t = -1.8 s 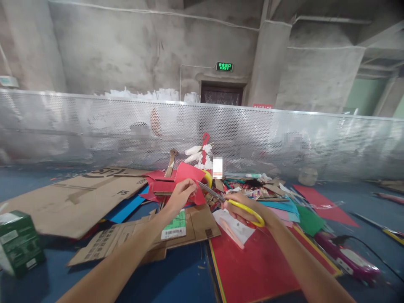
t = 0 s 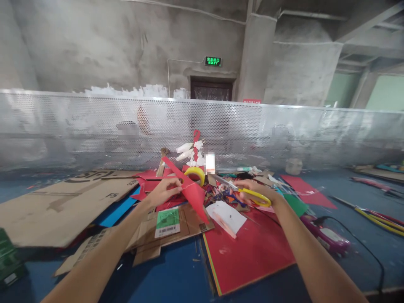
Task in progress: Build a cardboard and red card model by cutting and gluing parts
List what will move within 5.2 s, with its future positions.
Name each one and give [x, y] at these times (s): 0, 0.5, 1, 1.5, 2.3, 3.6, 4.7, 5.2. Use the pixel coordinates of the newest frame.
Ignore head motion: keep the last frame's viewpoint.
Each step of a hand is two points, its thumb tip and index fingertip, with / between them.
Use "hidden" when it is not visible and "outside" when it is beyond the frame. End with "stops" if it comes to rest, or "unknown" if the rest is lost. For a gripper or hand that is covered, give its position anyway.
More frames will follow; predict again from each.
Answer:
yellow-handled scissors: [246, 193] [250, 191] [256, 194] [257, 194] stops
notched red card sheet: [188, 189] [185, 191] [155, 218] [158, 221] [164, 228] stops
small red card strip: hidden hidden hidden hidden [201, 198] [205, 217] [197, 222] [197, 236]
cardboard and red card model with hooked upright: [156, 178] [156, 178] [156, 178] [156, 178] [156, 178] [162, 183] [178, 187] [174, 194]
left hand: [183, 188]/[182, 192] [175, 172]/[174, 175] [170, 191]/[166, 194] unknown
right hand: [237, 197]/[231, 194] [247, 185]/[245, 178] [255, 189]/[254, 187] [232, 183]/[232, 184] [200, 195]/[202, 198] [209, 212]/[208, 211] [201, 218]/[201, 218] [221, 194]/[224, 196]

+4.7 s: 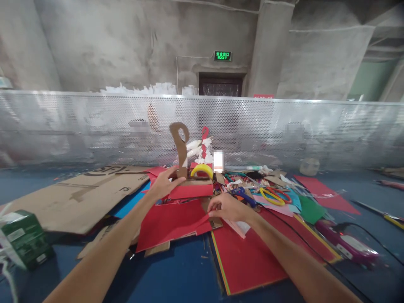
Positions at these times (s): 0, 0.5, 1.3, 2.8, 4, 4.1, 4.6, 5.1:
small red card strip: [205, 219] [205, 236] stops
cardboard and red card model with hooked upright: [187, 183] [182, 190] [182, 189] [190, 193] [187, 196] stops
blue hot glue gun: [245, 196] [248, 192] [251, 187] hidden [204, 194] [202, 195] [204, 195] [206, 194]
left hand: [184, 178]/[183, 172] [184, 187]/[184, 181] [183, 185]/[183, 187] [185, 183]/[193, 180] [187, 186]/[197, 183] stops
right hand: [209, 215]/[209, 215] [229, 193]/[233, 195] [244, 184]/[249, 192] unknown

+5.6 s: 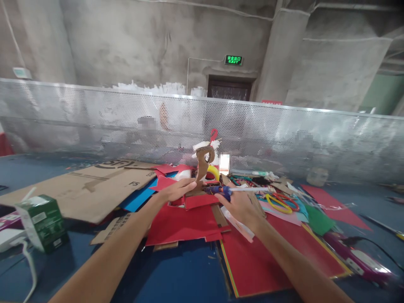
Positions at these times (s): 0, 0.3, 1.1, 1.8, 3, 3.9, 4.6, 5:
blue hot glue gun: [220, 192] [214, 197] [216, 194] hidden [244, 185] [244, 184] [214, 194] [216, 193]
right hand: [217, 194]/[221, 194] [211, 200]/[211, 197] [212, 197]/[215, 194] unknown

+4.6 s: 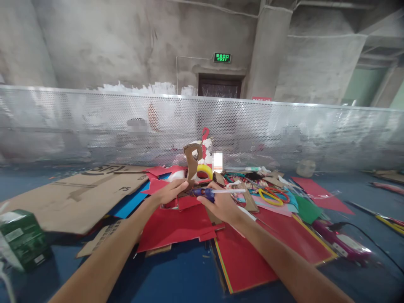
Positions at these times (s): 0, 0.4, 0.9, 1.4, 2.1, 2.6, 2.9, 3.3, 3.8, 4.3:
blue hot glue gun: [205, 194] [207, 192] [234, 181] [236, 180] [237, 180] [247, 176] [252, 177] [253, 185] [251, 185] [252, 193]
right hand: [199, 197]/[203, 195] [202, 195]/[207, 191] [229, 183]/[232, 186] [231, 183]/[233, 187] [232, 182]/[239, 193] [243, 189]/[248, 190] [247, 184]/[252, 186] [249, 193]/[254, 193] [244, 191]/[248, 188] [198, 242]/[198, 234]

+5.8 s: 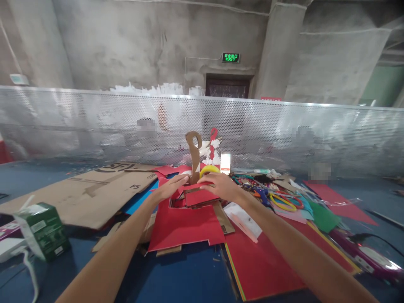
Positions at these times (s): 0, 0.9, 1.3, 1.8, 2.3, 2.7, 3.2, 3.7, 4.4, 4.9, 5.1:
left hand: [189, 179]/[195, 179] [191, 190]/[197, 185] [191, 190]/[196, 186] [191, 190]/[199, 183] [191, 190]/[198, 183] [194, 189]/[201, 180] [195, 189]/[201, 180] [196, 189]/[203, 183] [200, 189]/[202, 182] unknown
right hand: [200, 187]/[197, 185] [200, 188]/[198, 189] [202, 187]/[200, 190] [210, 183]/[206, 189] [216, 184]/[210, 190] [214, 185]/[212, 179] [212, 187]/[209, 180] [202, 188]/[207, 182] [204, 187]/[207, 181] [216, 186]/[210, 179] [222, 187]/[213, 178]

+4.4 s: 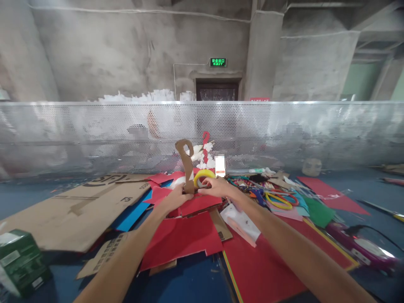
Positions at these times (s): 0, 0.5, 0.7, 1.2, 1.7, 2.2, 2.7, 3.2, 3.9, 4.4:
right hand: [199, 193]/[202, 187] [211, 191]/[205, 184] [218, 192]/[207, 183] [215, 183]/[214, 185] [213, 184]/[214, 187] [216, 182]/[218, 184] [227, 171]/[228, 174] [234, 163]/[234, 168] [228, 174]/[229, 178] [222, 181]/[233, 187]

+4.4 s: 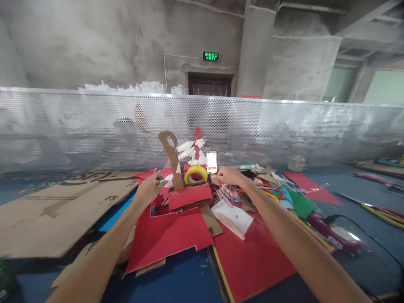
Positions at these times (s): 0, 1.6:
left hand: [165, 180]/[163, 181] [187, 189]/[183, 179]

